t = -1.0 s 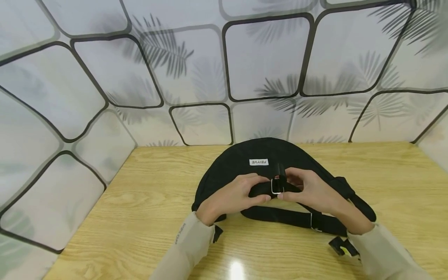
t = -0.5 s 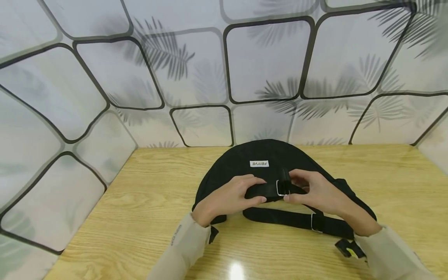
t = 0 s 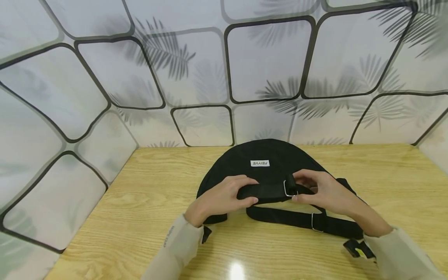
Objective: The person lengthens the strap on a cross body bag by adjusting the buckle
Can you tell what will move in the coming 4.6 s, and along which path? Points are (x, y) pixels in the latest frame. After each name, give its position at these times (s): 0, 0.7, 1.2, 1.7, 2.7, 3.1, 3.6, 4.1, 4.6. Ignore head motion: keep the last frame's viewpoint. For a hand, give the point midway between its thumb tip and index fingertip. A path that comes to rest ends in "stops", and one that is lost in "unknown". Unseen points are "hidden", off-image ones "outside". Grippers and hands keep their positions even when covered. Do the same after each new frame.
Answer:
left hand: (258, 191) (254, 194) (257, 197) (260, 198) (255, 209) (249, 204) (237, 215) (220, 222) (211, 224)
right hand: (289, 188) (304, 192) (314, 199) (324, 201) (342, 210) (347, 212) (351, 214) (354, 215) (359, 214)

